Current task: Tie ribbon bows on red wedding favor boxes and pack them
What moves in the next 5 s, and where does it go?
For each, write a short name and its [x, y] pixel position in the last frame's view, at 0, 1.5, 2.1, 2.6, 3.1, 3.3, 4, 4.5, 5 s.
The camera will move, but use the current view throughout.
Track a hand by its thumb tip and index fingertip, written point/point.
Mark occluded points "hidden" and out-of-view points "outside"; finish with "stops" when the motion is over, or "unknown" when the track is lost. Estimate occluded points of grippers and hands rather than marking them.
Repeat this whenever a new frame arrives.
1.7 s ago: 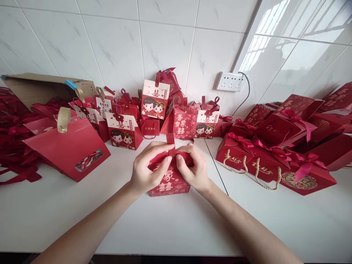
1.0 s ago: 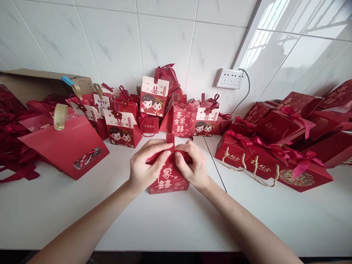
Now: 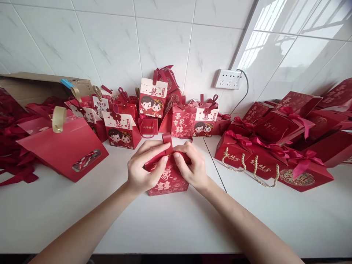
red floral favor box with strap handle: [167, 174] [167, 174] [167, 175] [166, 173] [166, 174] [166, 175] [167, 172] [187, 144] [188, 154]
left hand: [164, 155]/[172, 144] [165, 152]/[173, 142] [165, 154]/[173, 142] [165, 154]/[173, 142] [164, 154]/[172, 142] [163, 154]/[171, 142] [164, 154]/[158, 128] [179, 159]/[173, 140] [177, 162]/[175, 141]
right hand: [176, 153]/[172, 156] [175, 154]/[174, 158] [174, 156]/[174, 159] [176, 154]/[174, 159] [177, 154]/[174, 157] [176, 154]/[174, 157] [179, 148]/[177, 152] [211, 134]/[209, 135] [203, 136]/[192, 139]

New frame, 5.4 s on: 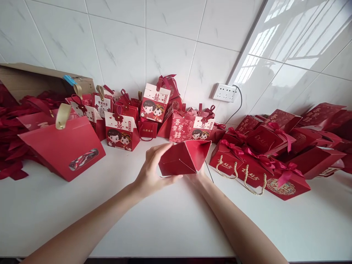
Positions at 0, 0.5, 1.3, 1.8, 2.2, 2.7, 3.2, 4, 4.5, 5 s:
red floral favor box with strap handle: [184, 158] [175, 165] [167, 172] [166, 172] [167, 172] [166, 172] [166, 172] [182, 150] [199, 162] [202, 168]
left hand: [180, 171]/[172, 142] [166, 153]/[160, 134] [166, 156]/[173, 152] [167, 153]/[172, 148] [167, 153]/[172, 147] [166, 152]/[171, 145] [165, 153]/[171, 146] [166, 153]/[155, 128] [178, 172]/[177, 146] [174, 186]/[182, 151]
right hand: [195, 145]/[184, 149] [189, 147]/[189, 149] [176, 158]/[177, 158] [176, 154]/[177, 157] [176, 155]/[177, 157] [176, 154]/[177, 156] [179, 154]/[177, 156] [203, 142]/[204, 139] [212, 153]/[210, 150] [204, 188]/[206, 190]

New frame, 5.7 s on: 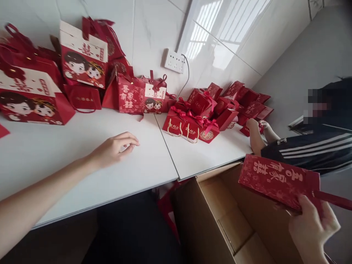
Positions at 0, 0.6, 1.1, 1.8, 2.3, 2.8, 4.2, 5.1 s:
red floral favor box with strap handle: [278, 183] [231, 190] [227, 197] [225, 177] [232, 180] stops
red ribbon-tied box with gold rope handles: [174, 123] [174, 123] [174, 123] [174, 123] [174, 123] [173, 123] [122, 130] [121, 137]
left hand: [134, 145]/[138, 147] [135, 144]/[137, 147] [136, 145]/[138, 147] [135, 147]/[136, 149] [136, 149]/[138, 152] [123, 142]/[130, 146] [105, 112]/[113, 113] [84, 124]/[67, 131]
right hand: [291, 192]/[297, 197] [234, 203]/[238, 205] [230, 189]/[229, 190] [222, 175]/[221, 176] [203, 164]/[205, 172] [160, 113]/[168, 108] [137, 117]/[135, 119] [151, 120]/[155, 129]

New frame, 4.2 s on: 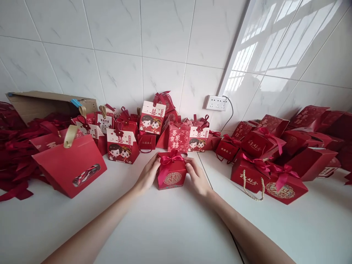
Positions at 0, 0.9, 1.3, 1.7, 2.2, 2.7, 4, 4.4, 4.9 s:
red ribbon-tied box with gold rope handles: [172, 172] [172, 182] [193, 175] [198, 186] [192, 208] [187, 214] [195, 252] [194, 259] [204, 263]
left hand: [162, 158]/[166, 156] [149, 170]/[138, 176] [148, 121]/[148, 126] [190, 105]/[197, 108] [157, 145]/[155, 147] [179, 189]/[173, 185] [180, 242]/outside [167, 258]/outside [174, 231]/[162, 249]
right hand: [187, 161]/[183, 161] [201, 167]/[205, 175] [221, 132]/[218, 141] [221, 120]/[196, 116] [267, 169]/[277, 198] [212, 206]/[221, 226] [225, 244]/[234, 260] [229, 251]/[235, 261] outside

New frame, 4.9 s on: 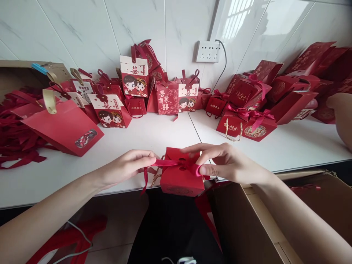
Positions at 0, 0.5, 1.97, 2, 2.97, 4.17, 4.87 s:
red ribbon-tied box with gold rope handles: [182, 172] [183, 173] [173, 175] [173, 175] [183, 189] [191, 170] [189, 171]
left hand: [159, 158]/[153, 169] [162, 165]/[161, 162] [162, 138]/[162, 143] [163, 138]/[162, 143] unknown
right hand: [198, 171]/[197, 177] [186, 157]/[177, 158] [191, 187]/[185, 193] [192, 190]/[185, 198] [213, 178]/[208, 176] [212, 160]/[210, 168] [191, 154]/[184, 156]

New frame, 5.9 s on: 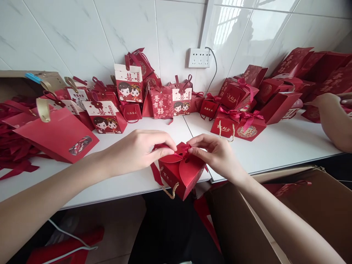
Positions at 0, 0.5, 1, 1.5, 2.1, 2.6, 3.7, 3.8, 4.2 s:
red ribbon-tied box with gold rope handles: [182, 171] [160, 182] [163, 172] [167, 177] [168, 179] [168, 180] stops
left hand: [172, 151]/[173, 155] [142, 149]/[154, 153] [151, 160]/[147, 161] [152, 164]/[140, 176] [149, 171]/[150, 168] [151, 162]/[155, 167] [162, 148]/[161, 150] [162, 149]/[160, 151] [162, 164]/[165, 164]
right hand: [187, 150]/[186, 148] [173, 168]/[172, 166] [187, 165]/[187, 172] [198, 162]/[205, 173] [167, 164]/[156, 163] [165, 160]/[166, 156] [162, 163]/[175, 159] [162, 163]/[176, 159] [167, 161]/[174, 161]

